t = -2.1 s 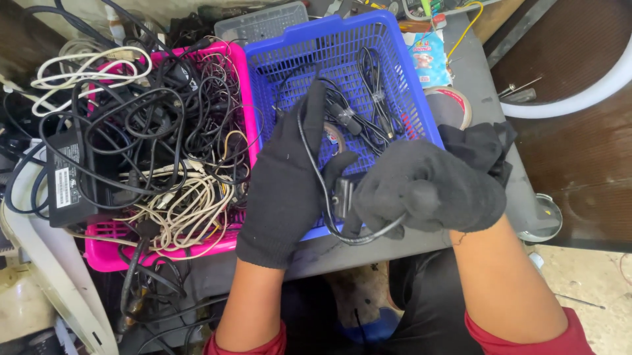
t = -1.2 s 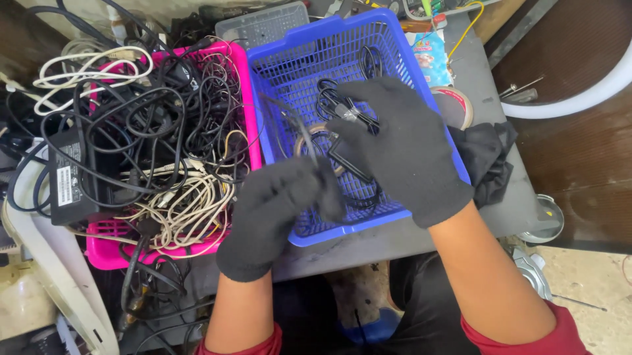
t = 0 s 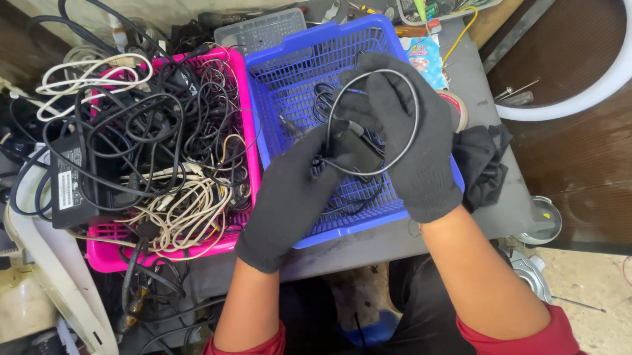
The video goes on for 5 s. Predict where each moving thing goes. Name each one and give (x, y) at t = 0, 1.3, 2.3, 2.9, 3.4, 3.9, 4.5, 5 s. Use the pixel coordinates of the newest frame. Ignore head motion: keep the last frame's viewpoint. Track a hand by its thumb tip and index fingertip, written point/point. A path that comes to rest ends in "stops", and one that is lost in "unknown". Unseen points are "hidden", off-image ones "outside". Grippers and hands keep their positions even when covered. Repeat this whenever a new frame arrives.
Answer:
black power cord with red-button switch box: (357, 150) (350, 153) (333, 143) (298, 129) (311, 137) (346, 152) (327, 165) (329, 162)
left hand: (349, 158)/(350, 133) (290, 133)/(292, 100) (314, 127)/(326, 129) (288, 119)/(306, 129) (298, 126)/(326, 146) (286, 121)/(315, 98) (265, 111)/(295, 145) (305, 122)/(336, 114)
right hand: (375, 79)/(361, 66) (348, 109)/(345, 94) (349, 106)/(346, 50) (306, 206)/(301, 176) (308, 179)/(305, 181) (437, 86)/(418, 149) (331, 148)/(348, 193) (329, 129)/(312, 119)

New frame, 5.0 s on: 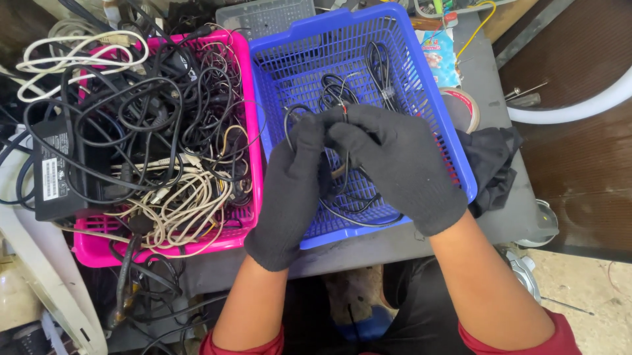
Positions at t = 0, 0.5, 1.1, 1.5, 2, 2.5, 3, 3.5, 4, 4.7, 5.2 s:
black power cord with red-button switch box: (336, 163) (330, 155) (338, 169) (323, 165) (335, 149) (326, 154) (326, 156) (319, 134) (317, 160) (320, 154) (325, 151)
left hand: (314, 120)/(345, 112) (368, 157)/(363, 164) (365, 156)/(359, 207) (305, 116)/(319, 182) (302, 125)/(326, 83) (304, 124)/(331, 101) (296, 121)/(340, 114) (328, 137)/(347, 130) (264, 125)/(290, 136) (299, 121)/(318, 139) (298, 122)/(319, 130)
right hand: (338, 129)/(320, 116) (340, 137)/(325, 128) (342, 139)/(334, 139) (338, 154)/(310, 109) (306, 198)/(299, 151) (327, 176)/(321, 163) (323, 183)/(325, 183) (337, 155)/(316, 120) (336, 189)/(360, 210) (350, 152)/(338, 181) (319, 205)/(314, 208)

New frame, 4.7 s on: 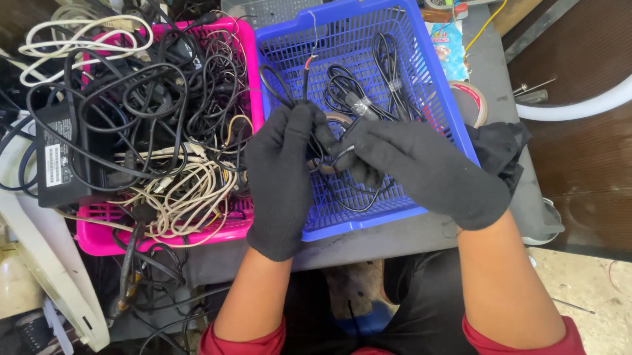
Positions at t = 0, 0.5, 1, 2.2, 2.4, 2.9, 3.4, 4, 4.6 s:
black power cord with red-button switch box: (326, 143) (331, 140) (334, 149) (331, 132) (330, 132) (321, 127) (312, 117) (297, 136) (293, 134)
left hand: (305, 108)/(324, 127) (304, 110)/(326, 118) (328, 120)/(335, 136) (314, 108)/(322, 149) (302, 121)/(322, 173) (289, 103)/(312, 133) (328, 112)/(339, 141) (275, 103)/(302, 127) (280, 101)/(303, 140)
right hand: (357, 141)/(344, 171) (323, 195)/(318, 198) (346, 141)/(343, 152) (348, 116)/(341, 104) (345, 118)/(340, 124) (339, 134)/(321, 108) (330, 145)/(322, 93) (310, 156)/(309, 145) (309, 174)/(313, 171)

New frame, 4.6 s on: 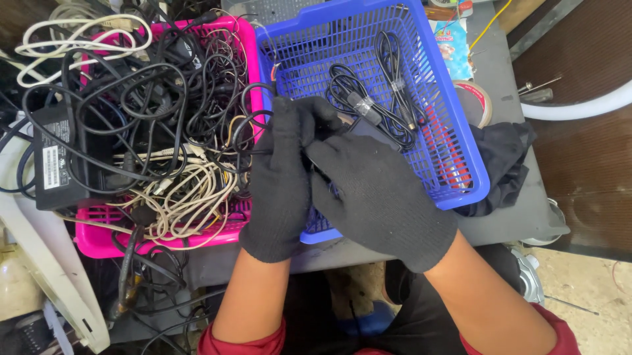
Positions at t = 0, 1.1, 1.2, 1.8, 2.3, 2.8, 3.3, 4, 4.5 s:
black power cord with red-button switch box: (296, 136) (298, 155) (296, 156) (291, 167) (326, 152) (326, 149) (358, 163) (354, 166) (340, 120)
left hand: (283, 103)/(307, 143) (239, 104)/(289, 150) (230, 109)/(279, 156) (238, 108)/(279, 168) (300, 100)/(327, 128) (330, 115)/(344, 171) (305, 105)/(313, 159) (334, 121)/(346, 147) (284, 104)/(304, 150)
right hand: (312, 177)/(317, 174) (334, 159)/(341, 154) (336, 154)/(324, 150) (338, 161)/(333, 157) (379, 116)/(381, 111) (346, 132)/(350, 138) (355, 154)/(348, 153) (356, 118)/(344, 104) (347, 153)/(341, 98)

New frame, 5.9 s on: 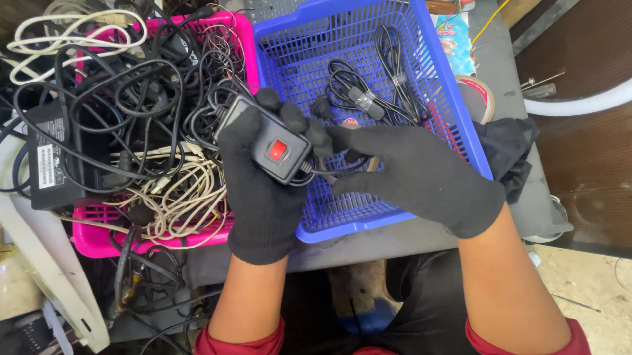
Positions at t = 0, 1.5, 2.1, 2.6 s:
black power cord with red-button switch box: (269, 140) (312, 146) (309, 148) (298, 145)
left hand: (253, 116)/(273, 109) (326, 131)/(347, 112) (310, 137)/(339, 113) (290, 133)/(312, 121)
right hand: (335, 190)/(329, 149) (375, 108)/(378, 53) (344, 128)/(316, 110) (356, 138)/(343, 148)

